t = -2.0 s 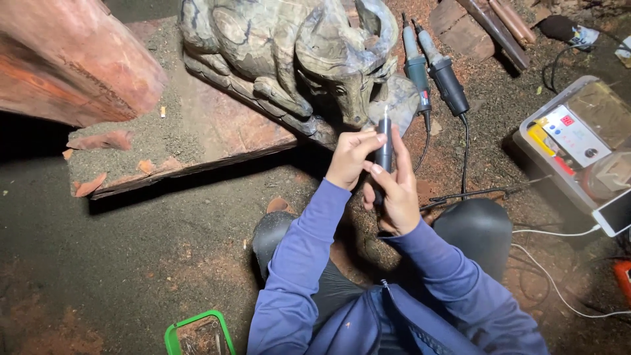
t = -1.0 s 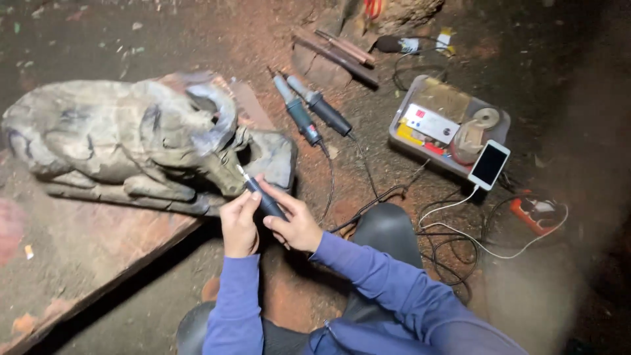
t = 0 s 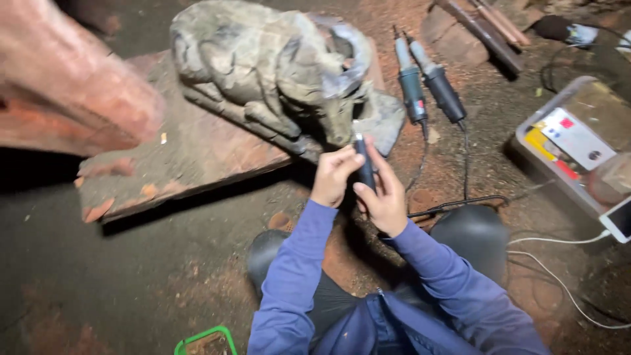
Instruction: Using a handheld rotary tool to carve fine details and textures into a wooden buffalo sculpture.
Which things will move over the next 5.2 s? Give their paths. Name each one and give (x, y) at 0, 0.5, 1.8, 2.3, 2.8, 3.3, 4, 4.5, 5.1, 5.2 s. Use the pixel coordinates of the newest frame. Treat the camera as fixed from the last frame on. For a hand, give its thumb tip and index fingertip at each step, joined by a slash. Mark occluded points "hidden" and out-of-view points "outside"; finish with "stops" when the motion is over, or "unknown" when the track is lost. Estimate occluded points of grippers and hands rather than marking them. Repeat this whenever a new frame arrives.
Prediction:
slim black rotary carving tool: (364, 165) (422, 162) (415, 163) (423, 173) (377, 184) (375, 188) (362, 171) (367, 167) (377, 165) (377, 165)
wooden buffalo sculpture: (281, 79) (281, 79) (274, 109) (274, 98) stops
left hand: (362, 157)/(367, 163) (210, 97)/(212, 95) (169, 68)/(147, 70) (388, 178)/(394, 161) (357, 160)/(372, 155) (344, 157)/(366, 154) (337, 138)/(354, 134) (340, 140)/(359, 138) (347, 139)/(365, 136) (347, 138)/(365, 136)
right hand: (356, 182)/(371, 141) (393, 175)/(402, 169) (385, 169)/(401, 142) (414, 194)/(434, 145) (382, 204)/(359, 170) (352, 196)/(349, 172) (336, 170)/(333, 153) (344, 165)/(338, 150) (357, 161)/(350, 146) (357, 160)/(350, 146)

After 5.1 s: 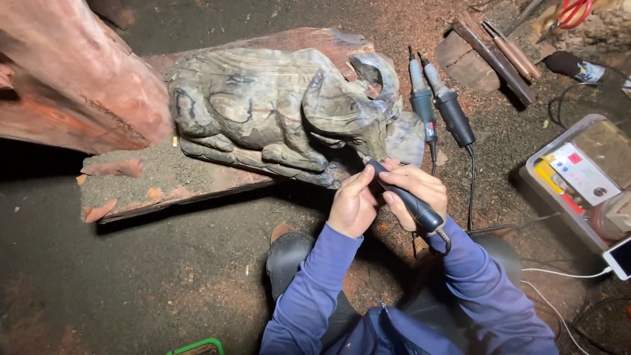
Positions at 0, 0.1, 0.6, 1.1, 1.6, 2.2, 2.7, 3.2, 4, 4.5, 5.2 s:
slim black rotary carving tool: (404, 195) (404, 195) (412, 199) (400, 221) (372, 195) (369, 190) (372, 189) (377, 189) (384, 189) (394, 186) (399, 181)
left hand: (372, 164)/(390, 162) (372, 163)/(390, 162) (378, 165)/(396, 164) (381, 193)/(397, 186) (354, 168)/(367, 177) (352, 167)/(369, 166) (353, 168)/(371, 164) (354, 169)/(374, 167) (362, 171)/(383, 169) (371, 171)/(389, 164) (377, 168)/(391, 168)
right hand: (386, 191)/(380, 175) (387, 190)/(381, 175) (397, 194)/(392, 177) (417, 242)/(399, 226) (369, 206)/(365, 173) (368, 201)/(361, 168) (372, 203)/(363, 169) (380, 204)/(369, 171) (380, 201)/(369, 172) (391, 199)/(376, 169) (395, 196)/(380, 166)

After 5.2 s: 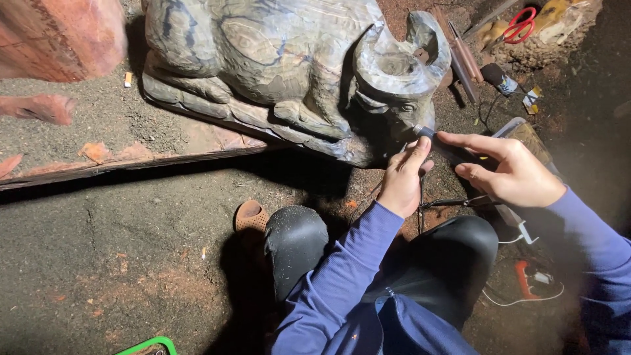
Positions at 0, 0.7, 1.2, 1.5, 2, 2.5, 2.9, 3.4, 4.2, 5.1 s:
slim black rotary carving tool: (454, 153) (450, 158) (453, 156) (440, 182) (429, 166) (428, 169) (427, 167) (424, 166) (416, 165) (413, 163)
left hand: (424, 139)/(434, 141) (419, 143)/(431, 135) (427, 142)/(436, 144) (421, 166)/(433, 150) (424, 146)/(430, 153) (417, 150)/(422, 161) (413, 143)/(418, 154) (407, 140)/(414, 147) (400, 139)/(406, 136) (400, 136)/(407, 134)
right hand: (458, 167)/(438, 136) (451, 173)/(435, 139) (456, 172)/(441, 138) (438, 205)/(439, 168) (426, 182)/(432, 149) (425, 185)/(428, 151) (422, 182)/(420, 146) (419, 181)/(414, 143) (408, 179)/(404, 139) (402, 177)/(400, 136)

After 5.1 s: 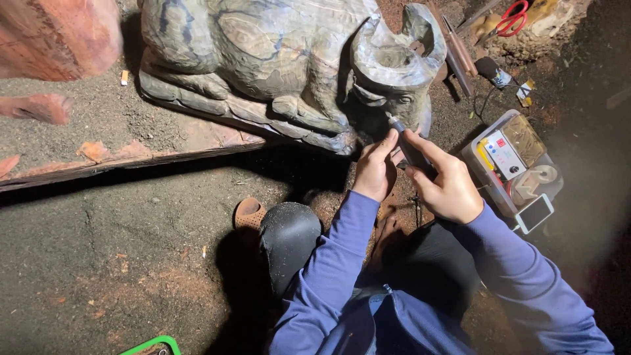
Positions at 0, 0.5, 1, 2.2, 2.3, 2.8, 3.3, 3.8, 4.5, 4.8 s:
slim black rotary carving tool: (414, 155) (419, 148) (422, 147) (433, 146) (433, 147) (436, 149) (423, 157) (403, 166) (404, 162) (403, 160)
left hand: (401, 128)/(407, 127) (401, 132)/(408, 136) (401, 129)/(410, 134) (419, 124)/(429, 127) (415, 125)/(426, 128) (423, 124)/(435, 129) (419, 133)/(429, 142) (401, 144)/(407, 154) (403, 138)/(408, 146) (403, 136)/(408, 146)
right hand: (404, 169)/(401, 129) (415, 164)/(410, 129) (420, 162)/(414, 126) (429, 164)/(421, 128) (430, 165)/(421, 129) (432, 166)/(426, 132) (415, 173)/(426, 139) (400, 177)/(415, 148) (397, 174)/(411, 145) (397, 172)/(410, 142)

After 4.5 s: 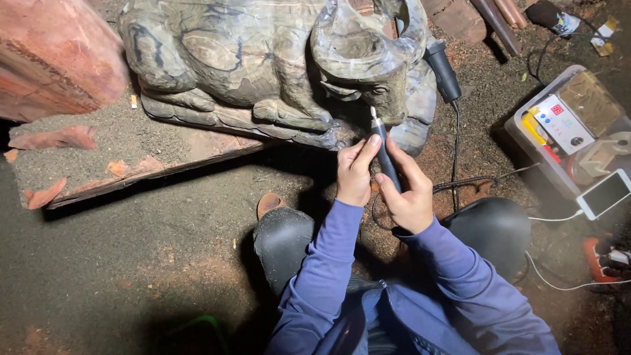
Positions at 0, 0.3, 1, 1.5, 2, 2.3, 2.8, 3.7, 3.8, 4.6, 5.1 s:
slim black rotary carving tool: (386, 160) (385, 158) (385, 168) (369, 143) (374, 142) (373, 141) (369, 139) (365, 139) (364, 139) (366, 144) (365, 147)
left hand: (382, 134)/(391, 142) (381, 132)/(390, 142) (386, 152)/(389, 150) (370, 131)/(371, 117) (374, 135)/(375, 120) (374, 134)/(373, 120) (370, 134)/(370, 120) (365, 132)/(365, 119) (364, 131)/(363, 118) (366, 137)/(366, 128) (367, 135)/(369, 139)
right hand: (380, 174)/(391, 141) (379, 171)/(390, 138) (375, 182)/(394, 154) (367, 148)/(353, 154) (372, 150)/(355, 157) (372, 149)/(353, 156) (362, 149)/(349, 147) (361, 148)/(349, 152) (359, 148)/(348, 153) (361, 154)/(350, 163) (360, 153)/(353, 163)

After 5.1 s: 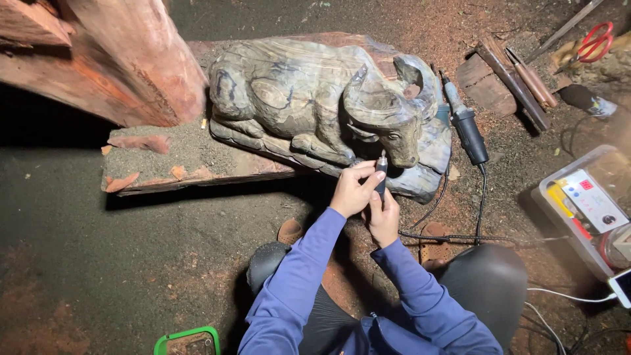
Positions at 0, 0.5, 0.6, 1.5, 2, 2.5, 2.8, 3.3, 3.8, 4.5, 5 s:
slim black rotary carving tool: (381, 183) (390, 195) (391, 194) (389, 191) (392, 194) (392, 192) (396, 193) (394, 191) (400, 218) (396, 205) (393, 191)
left hand: (383, 173)/(385, 177) (389, 179)/(389, 188) (392, 176)/(392, 186) (393, 174)/(397, 181) (395, 177)/(398, 183) (388, 177)/(395, 183) (391, 176)/(399, 180) (392, 176)/(398, 181) (398, 190)/(407, 193) (381, 157)/(403, 158) (386, 160)/(400, 164)
right hand: (375, 188)/(369, 197) (386, 207)/(401, 179) (384, 208)/(400, 180) (384, 203)/(399, 179) (384, 206)/(402, 182) (387, 205)/(403, 182) (391, 203)/(406, 180) (389, 203)/(402, 178) (395, 237)/(401, 195) (370, 202)/(369, 180) (365, 182)/(366, 165)

